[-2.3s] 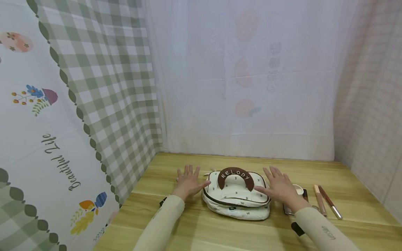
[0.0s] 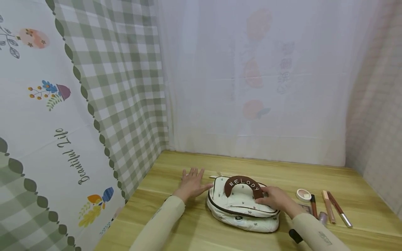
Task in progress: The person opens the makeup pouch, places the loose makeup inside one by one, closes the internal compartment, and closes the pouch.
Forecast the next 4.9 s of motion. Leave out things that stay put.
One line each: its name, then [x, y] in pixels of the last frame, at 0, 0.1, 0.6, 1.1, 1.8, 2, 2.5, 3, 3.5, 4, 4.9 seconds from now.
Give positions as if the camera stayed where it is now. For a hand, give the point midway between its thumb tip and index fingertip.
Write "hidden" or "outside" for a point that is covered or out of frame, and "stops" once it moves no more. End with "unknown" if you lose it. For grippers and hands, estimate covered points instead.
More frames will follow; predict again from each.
left hand: [212, 178] [212, 177] [212, 176] [222, 175] [224, 179] [224, 181] [223, 182] [221, 182] [216, 184] [210, 189] [210, 202]

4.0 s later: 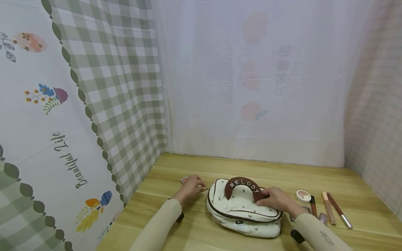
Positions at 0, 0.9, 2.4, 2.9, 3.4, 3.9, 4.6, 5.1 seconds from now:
left hand: [209, 191] [209, 204] [242, 227] [256, 228] [248, 210] [234, 186] [235, 197] [235, 200]

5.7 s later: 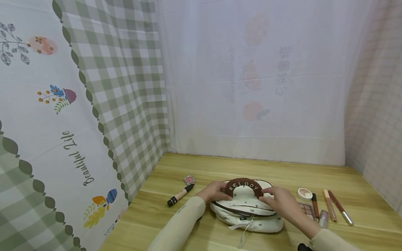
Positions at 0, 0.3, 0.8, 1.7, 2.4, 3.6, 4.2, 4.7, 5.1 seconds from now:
right hand: [265, 198] [261, 206] [257, 218] [257, 223] [262, 225] [292, 216] [295, 202] [288, 191] [281, 184]

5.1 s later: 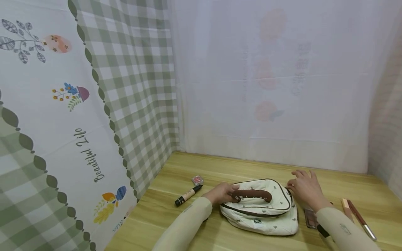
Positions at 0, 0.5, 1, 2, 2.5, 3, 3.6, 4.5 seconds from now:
left hand: [243, 203] [243, 201] [240, 200] [242, 201] [237, 187] [241, 180] [279, 216] [276, 217]
right hand: [294, 190] [292, 188] [289, 181] [290, 186] [289, 191] [290, 192] [291, 193] [288, 188]

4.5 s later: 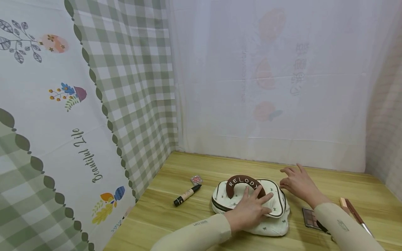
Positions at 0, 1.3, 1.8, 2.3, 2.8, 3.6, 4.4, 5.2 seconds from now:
left hand: [274, 217] [279, 223] [256, 211] [230, 198] [228, 203] [226, 204] [229, 181] [233, 165]
right hand: [287, 188] [280, 181] [285, 182] [279, 202] [282, 220] [282, 217] [286, 192] [286, 171]

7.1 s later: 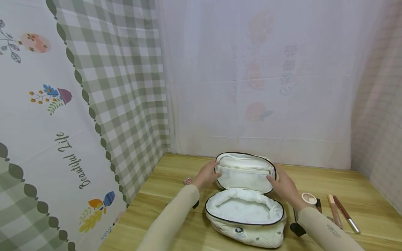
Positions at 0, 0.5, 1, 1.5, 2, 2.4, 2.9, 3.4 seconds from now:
left hand: [224, 169] [229, 183] [235, 202] [230, 202] [229, 212] [230, 217] [228, 217] [224, 220]
right hand: [275, 171] [270, 183] [268, 190] [268, 189] [274, 191] [282, 190] [299, 193] [324, 196]

